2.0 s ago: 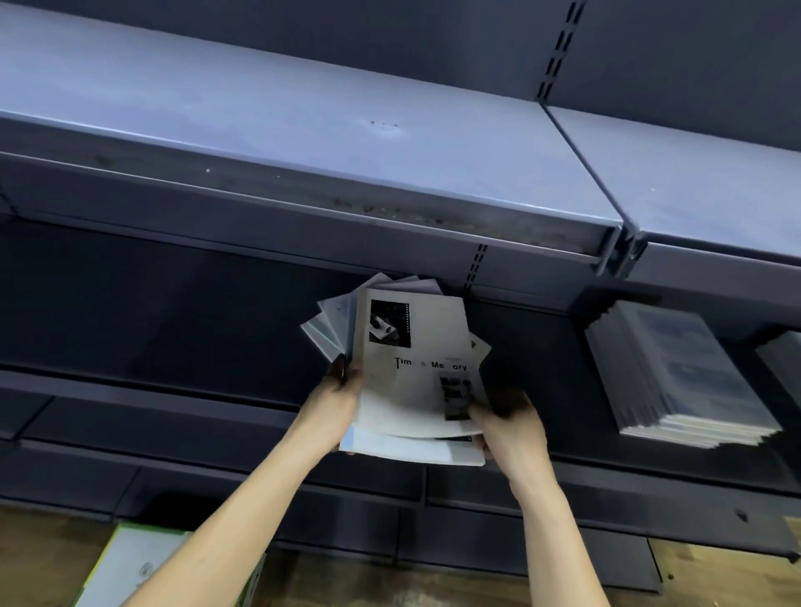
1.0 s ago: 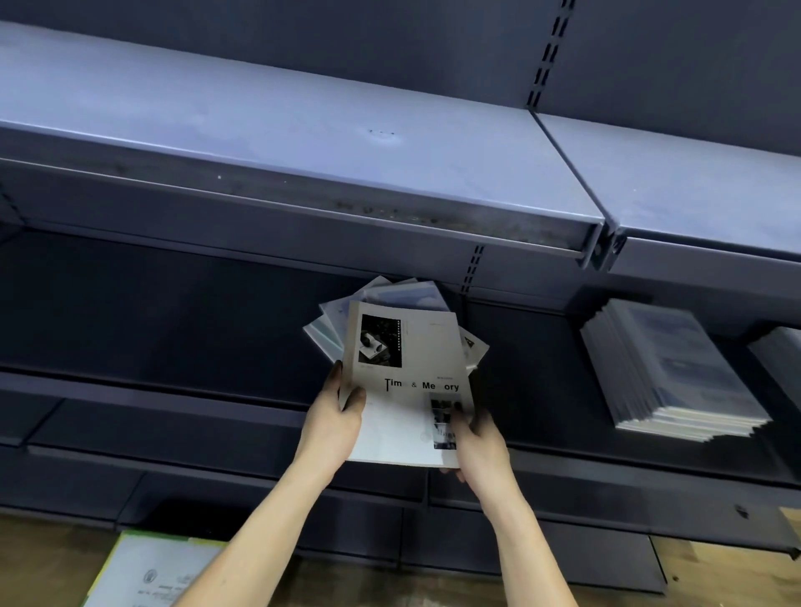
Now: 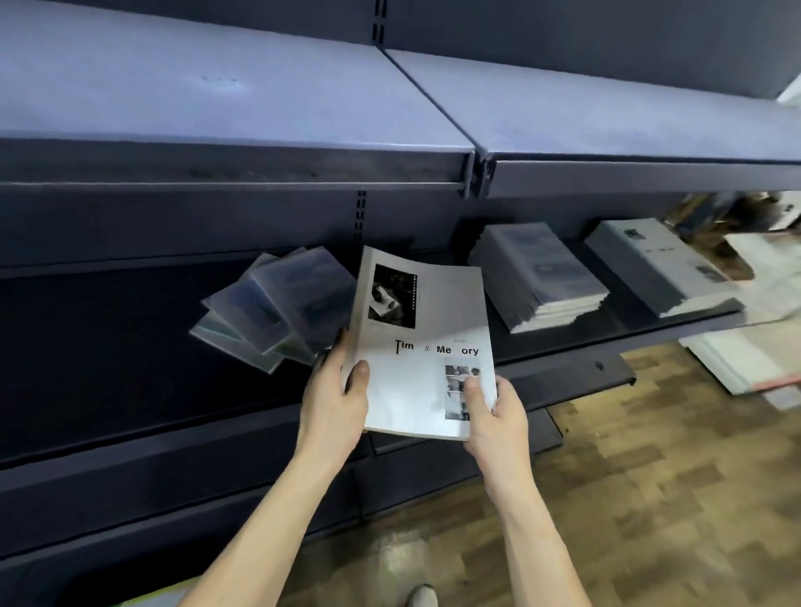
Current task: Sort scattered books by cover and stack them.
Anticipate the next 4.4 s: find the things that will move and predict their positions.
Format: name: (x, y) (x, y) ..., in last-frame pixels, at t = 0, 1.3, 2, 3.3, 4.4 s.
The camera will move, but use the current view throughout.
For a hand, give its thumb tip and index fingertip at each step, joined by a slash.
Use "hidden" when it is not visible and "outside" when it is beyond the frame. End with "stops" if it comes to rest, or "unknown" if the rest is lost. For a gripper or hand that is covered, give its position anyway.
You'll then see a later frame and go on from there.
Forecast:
white Time & Memory notebooks with camera photo: (422, 347) (761, 453) (746, 349) (745, 307) (672, 259)
left hand: (363, 362)/(356, 321) (744, 447)/(719, 404) (734, 342)/(715, 315) (790, 320)/(753, 302) (690, 271)/(664, 255)
right hand: (470, 376)/(466, 377) outside outside outside (744, 270)/(718, 260)

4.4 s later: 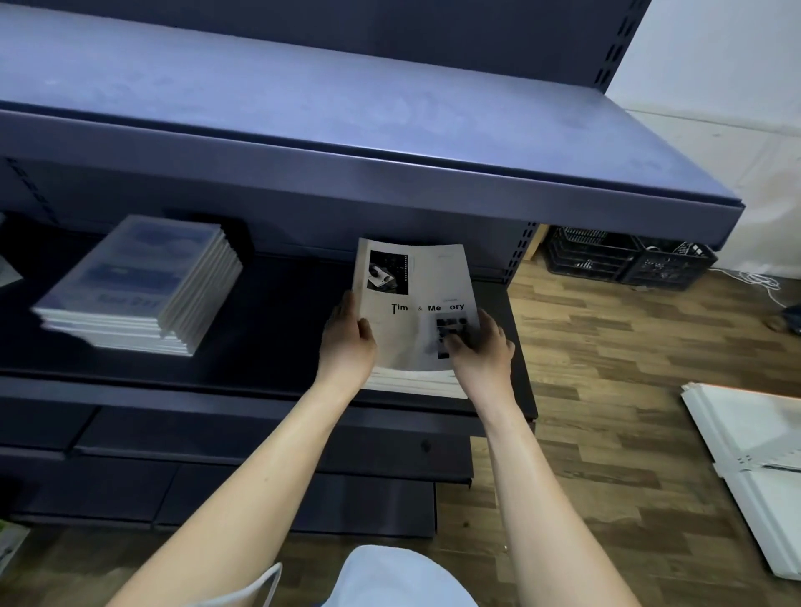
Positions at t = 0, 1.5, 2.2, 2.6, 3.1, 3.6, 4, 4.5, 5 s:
left hand: (361, 320)/(349, 292) (366, 341)/(342, 310) (166, 450)/(131, 408) outside outside outside outside outside outside
right hand: (447, 339)/(450, 318) (429, 347)/(452, 315) (226, 419)/(236, 376) outside outside outside outside outside outside

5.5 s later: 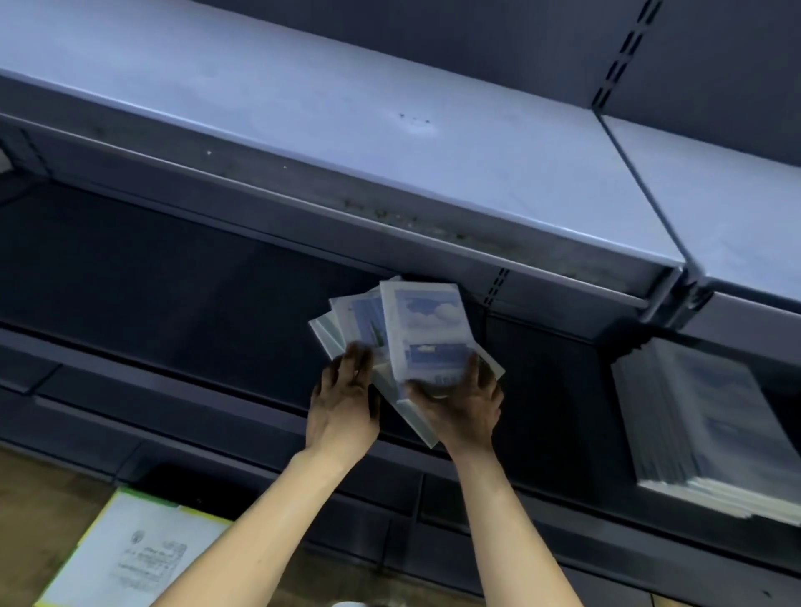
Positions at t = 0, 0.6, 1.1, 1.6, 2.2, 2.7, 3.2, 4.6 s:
blue cloud-cover Fine Day notebooks: (425, 335) (444, 352) (435, 358) (415, 366) (400, 375) (456, 403) (581, 483) outside
left hand: (376, 389)/(370, 340) (371, 333)/(351, 304) (358, 336)/(354, 312) (367, 366)/(370, 359) (358, 394)/(347, 349) (399, 402)/(399, 361) (514, 456)/(525, 431) outside/(782, 520)
right hand: (402, 386)/(478, 350) (416, 392)/(494, 383) (462, 392)/(471, 377) (441, 394)/(452, 378) (434, 412)/(426, 411) (476, 463)/(488, 448) (611, 569)/(624, 552) outside

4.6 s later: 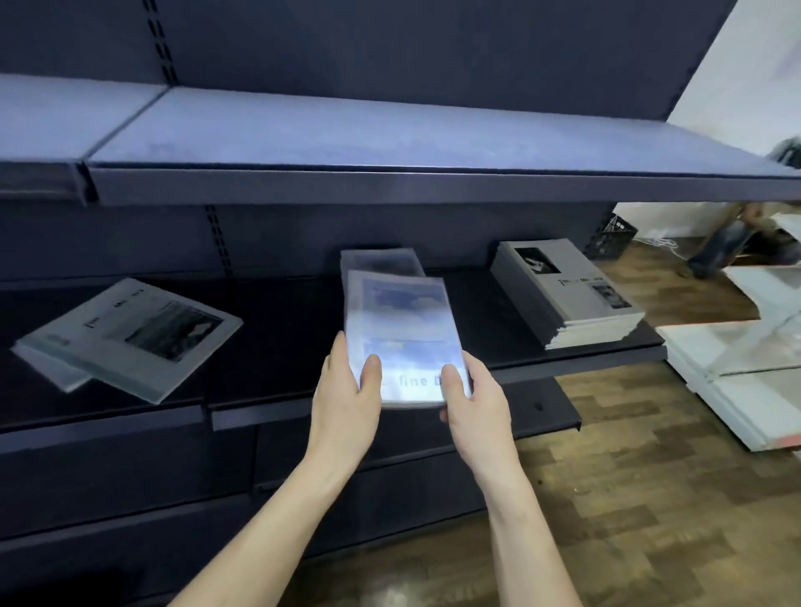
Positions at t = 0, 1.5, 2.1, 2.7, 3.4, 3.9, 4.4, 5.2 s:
blue cloud-cover Fine Day notebooks: (403, 338) (390, 277) (392, 282) stops
pale blue Time & Memory notebook with landscape photo: (135, 338) (135, 338) (135, 338) (135, 338) (135, 338) (135, 338) (135, 338) (168, 348)
left hand: (373, 353)/(345, 323) (370, 286)/(347, 269) (376, 292)/(363, 266) (346, 334)/(317, 318) (205, 433)/(163, 408) (116, 465)/(87, 435) (110, 419)/(94, 396) (93, 418)/(76, 379)
right hand: (451, 366)/(443, 349) (422, 288)/(432, 269) (417, 298)/(437, 278) (379, 325)/(377, 290) (244, 414)/(241, 369) (158, 458)/(163, 418) (147, 382)/(151, 356) (179, 357)/(230, 340)

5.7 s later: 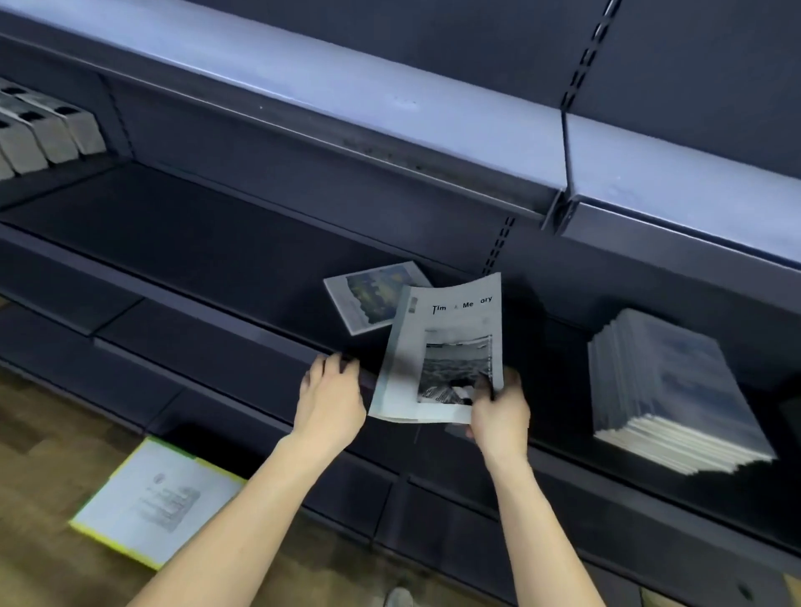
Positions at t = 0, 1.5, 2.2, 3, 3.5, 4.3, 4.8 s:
blue cloud-cover Fine Day notebooks: (686, 379) (686, 379) (686, 379) (686, 379) (686, 379) (656, 361) (656, 365)
pale blue Time & Memory notebook with landscape photo: (444, 352) outside outside outside outside stops
left hand: (351, 383)/(353, 352) outside outside outside outside (613, 499)/(582, 445) (504, 467)/(474, 414)
right hand: (483, 379)/(487, 370) outside outside outside outside (704, 470)/(719, 438) (545, 441)/(556, 392)

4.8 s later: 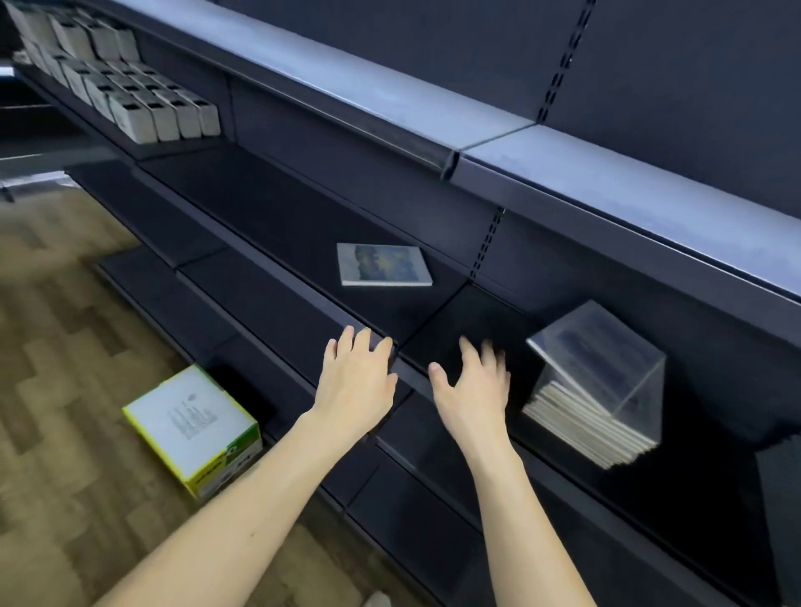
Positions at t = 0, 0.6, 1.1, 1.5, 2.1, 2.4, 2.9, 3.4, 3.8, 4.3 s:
starry night cover notebook: (383, 265) (383, 265) (388, 269) (373, 283) (391, 318) (403, 336) (544, 334) (600, 352) (598, 353) (610, 361)
left hand: (395, 367)/(387, 327) (340, 293)/(337, 269) (323, 270)/(331, 254) (336, 270)/(337, 250) (352, 328)/(362, 305) (389, 358)/(382, 307) (485, 335)/(472, 302) (556, 354)/(535, 309) (577, 344)/(559, 317) (582, 387)/(590, 344)
right hand: (438, 361)/(465, 334) (348, 301)/(370, 282) (337, 274)/(356, 271) (374, 298)/(370, 301) (390, 329)/(416, 334) (418, 346)/(424, 348) (576, 374)/(588, 365) (633, 396)/(653, 392) (629, 378)/(634, 388) (618, 397)/(679, 398)

